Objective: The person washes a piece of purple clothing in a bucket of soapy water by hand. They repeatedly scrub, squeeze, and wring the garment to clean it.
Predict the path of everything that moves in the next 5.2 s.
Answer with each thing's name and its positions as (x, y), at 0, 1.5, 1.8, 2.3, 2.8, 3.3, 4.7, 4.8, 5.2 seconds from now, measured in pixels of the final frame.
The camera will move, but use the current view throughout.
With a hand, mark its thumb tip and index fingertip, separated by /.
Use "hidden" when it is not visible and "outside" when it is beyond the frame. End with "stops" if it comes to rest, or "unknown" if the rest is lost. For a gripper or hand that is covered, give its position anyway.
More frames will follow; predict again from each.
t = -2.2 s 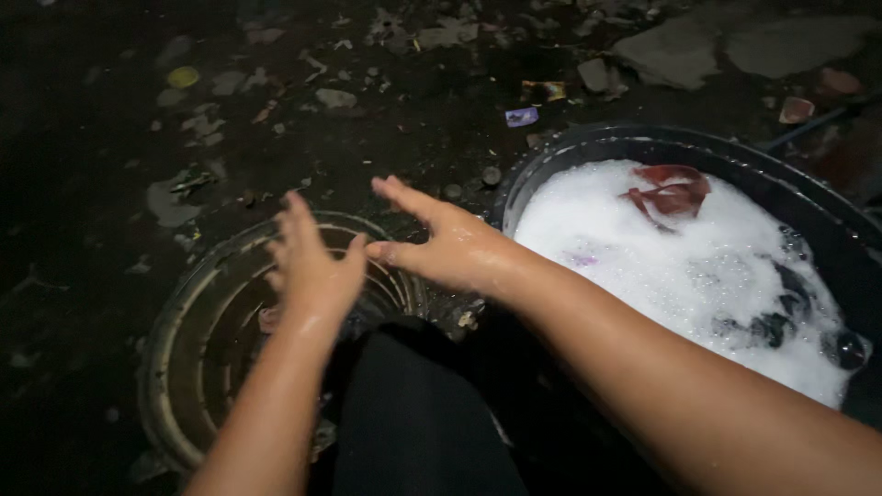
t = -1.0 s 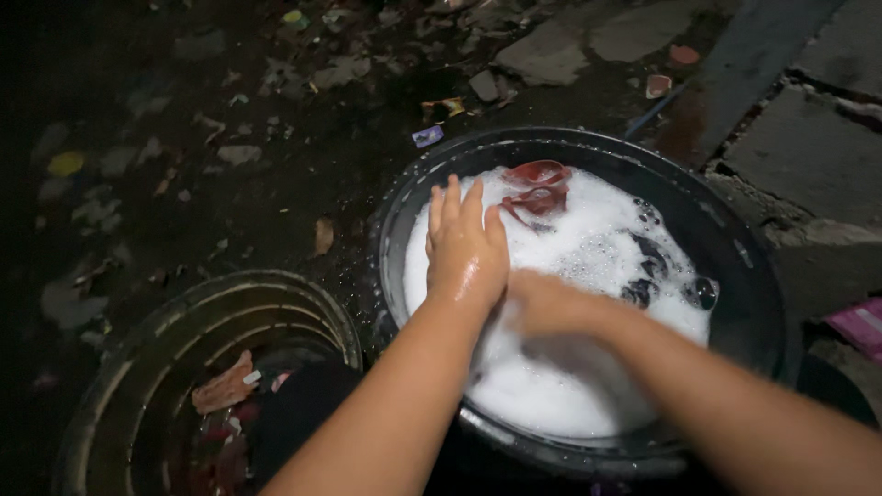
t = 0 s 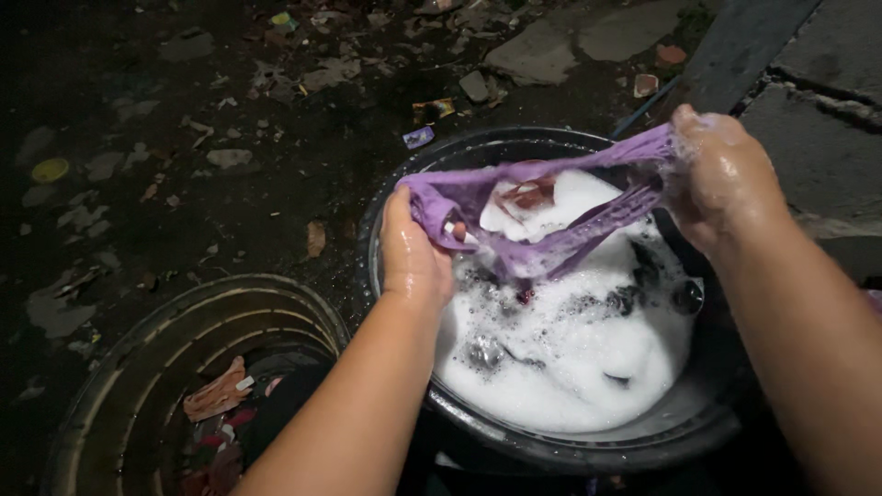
purple underwear: (537, 220) (548, 156) (583, 157) (548, 174) (537, 159) (513, 172) (527, 200) (522, 201) (515, 293)
left hand: (399, 187)/(420, 186) (404, 98)/(445, 98) (406, 126)/(436, 145) (377, 98)/(429, 104) (386, 62)/(521, 79) (342, 69)/(486, 71) (410, 100)/(531, 123) (447, 98)/(528, 137) (601, 186)/(578, 190)
right hand: (688, 110)/(671, 129) (657, 184)/(649, 162) (716, 168)/(671, 106) (642, 175)/(631, 138) (580, 188)/(577, 174) (703, 129)/(703, 140) (628, 166)/(623, 105) (602, 172)/(608, 110) (567, 153)/(557, 125)

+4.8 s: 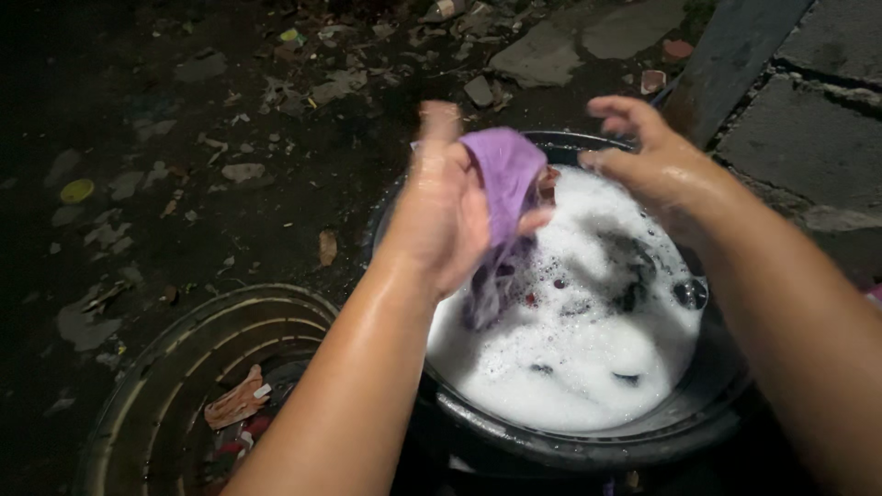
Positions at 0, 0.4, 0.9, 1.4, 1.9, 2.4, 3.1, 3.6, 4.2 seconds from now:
purple underwear: (504, 207) (507, 298) (514, 265) (523, 266) (573, 199) (537, 182) (561, 263) (535, 319) (547, 329)
left hand: (430, 108)/(517, 141) (591, 187)/(570, 192) (466, 131)/(479, 149) (411, 176)/(417, 133) (523, 154)/(524, 164) (482, 92)/(518, 90) (550, 159)/(548, 194) (538, 169)/(563, 183) (550, 173)/(594, 183)
right hand: (595, 173)/(600, 110) (557, 156)/(548, 128) (526, 256)/(510, 244) (554, 227)/(538, 207) (631, 122)/(597, 121) (580, 189)/(575, 158) (578, 153)/(561, 187) (500, 193)/(515, 219) (516, 181)/(522, 191)

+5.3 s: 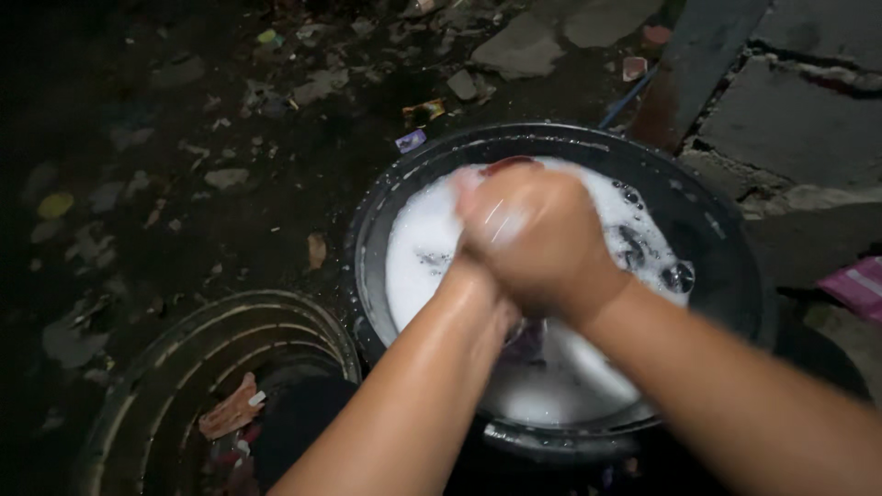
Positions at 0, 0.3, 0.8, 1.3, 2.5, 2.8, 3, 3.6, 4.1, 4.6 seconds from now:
purple underwear: (524, 342) (516, 351) (517, 336) (539, 298) (530, 326) (549, 289) (531, 338) (534, 333) (516, 288) (487, 303)
left hand: (524, 189)/(561, 187) (530, 181)/(562, 188) (519, 178)/(550, 187) (533, 175)/(571, 186) (525, 187)/(565, 190) (548, 186)/(572, 203) (513, 174)/(560, 187) (528, 180)/(563, 192) (468, 216)/(500, 227) (475, 220)/(472, 247)
right hand: (464, 200)/(480, 221) (453, 233)/(481, 250) (492, 214)/(507, 214) (499, 160)/(504, 182) (481, 170)/(489, 184) (513, 133)/(519, 176) (473, 179)/(483, 211) (486, 161)/(494, 196) (554, 173)/(531, 196) (542, 184)/(516, 201)

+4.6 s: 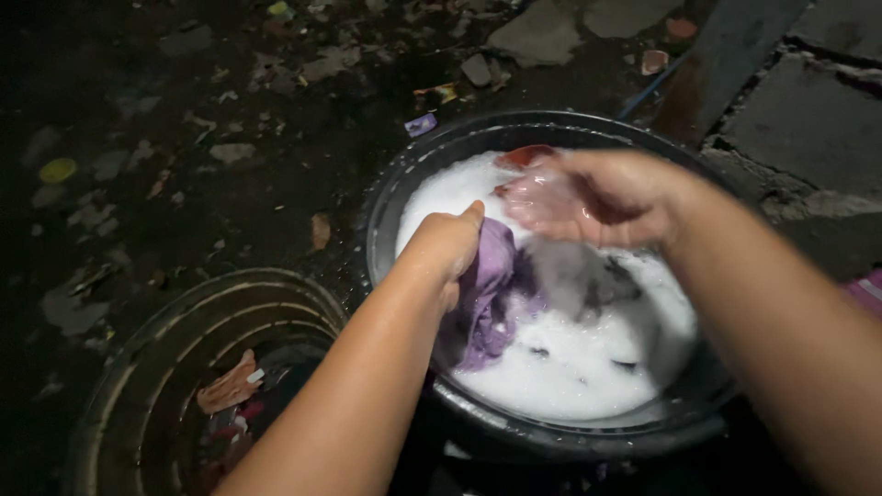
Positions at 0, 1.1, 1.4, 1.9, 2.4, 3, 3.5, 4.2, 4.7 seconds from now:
purple underwear: (491, 287) (558, 265) (548, 303) (534, 322) (548, 255) (549, 292) (532, 299) (561, 309) (537, 253)
left hand: (480, 201)/(476, 229) (571, 166)/(595, 187) (569, 147)/(596, 169) (555, 191)/(573, 190) (536, 161)/(567, 180) (553, 176)/(563, 178) (538, 137)/(569, 151) (574, 170)/(607, 183) (498, 173)/(539, 189)
right hand: (552, 163)/(523, 182) (549, 88)/(558, 97) (514, 162)/(521, 180) (500, 152)/(508, 164) (550, 114)/(562, 102) (517, 136)/(487, 161) (544, 116)/(541, 165) (555, 96)/(572, 128) (600, 118)/(579, 170)

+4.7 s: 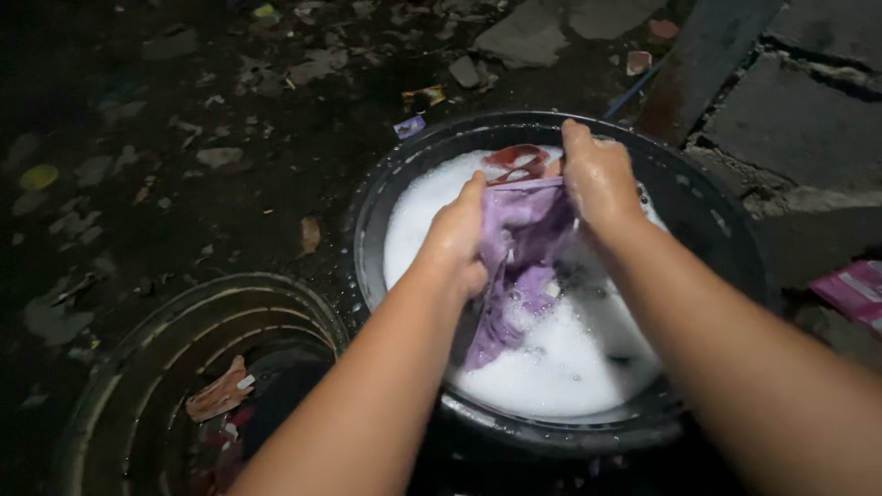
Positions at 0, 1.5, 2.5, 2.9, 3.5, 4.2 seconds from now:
purple underwear: (518, 255) (502, 320) (494, 314) (499, 323) (498, 311) (509, 286)
left hand: (478, 177)/(518, 192) (504, 195)/(536, 204) (499, 191)/(527, 193) (527, 208)/(546, 210) (497, 192)/(525, 206) (522, 219)/(539, 229)
right hand: (575, 121)/(557, 172) (479, 178)/(485, 182) (484, 178)/(481, 191) (466, 200)/(474, 215) (492, 162)/(497, 205) (498, 169)/(494, 152)

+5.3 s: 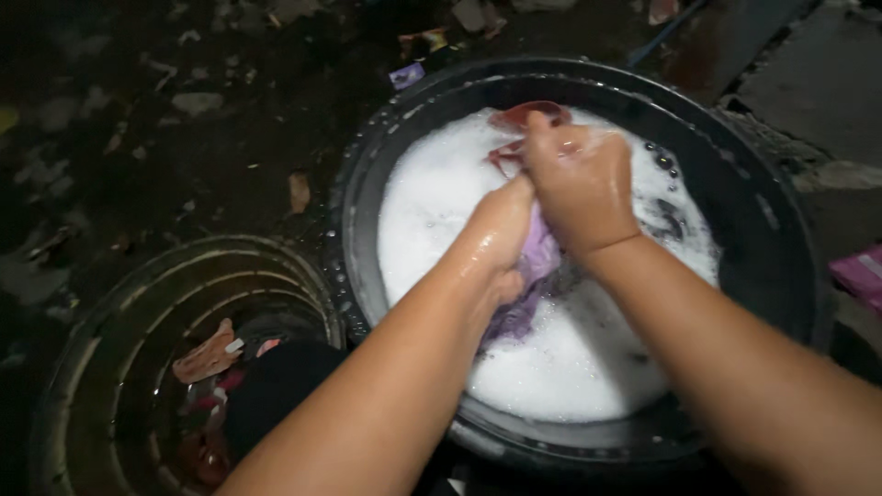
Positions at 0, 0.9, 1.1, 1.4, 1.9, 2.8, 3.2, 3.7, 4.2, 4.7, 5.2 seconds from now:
purple underwear: (532, 269) (529, 229) (525, 278) (541, 287) (553, 184) (552, 198) (586, 150) (589, 195) (592, 202) (552, 238) (546, 266)
left hand: (544, 163)/(576, 175) (490, 125)/(534, 144) (514, 145)/(560, 164) (552, 145)/(604, 168) (476, 99)/(510, 109) (560, 115)/(586, 125) (531, 123)/(558, 158) (531, 110)/(566, 130) (549, 125)/(569, 154) (531, 162)/(563, 169) (529, 164)/(561, 168)
right hand: (518, 127)/(521, 142) (552, 125)/(541, 148) (527, 103)/(523, 159) (526, 109)/(521, 108) (665, 47)/(631, 108) (585, 34)/(585, 39) (654, 12)/(620, 61) (595, 119)/(604, 149) (605, 100)/(637, 165) (516, 105)/(512, 146) (480, 133)/(502, 166)

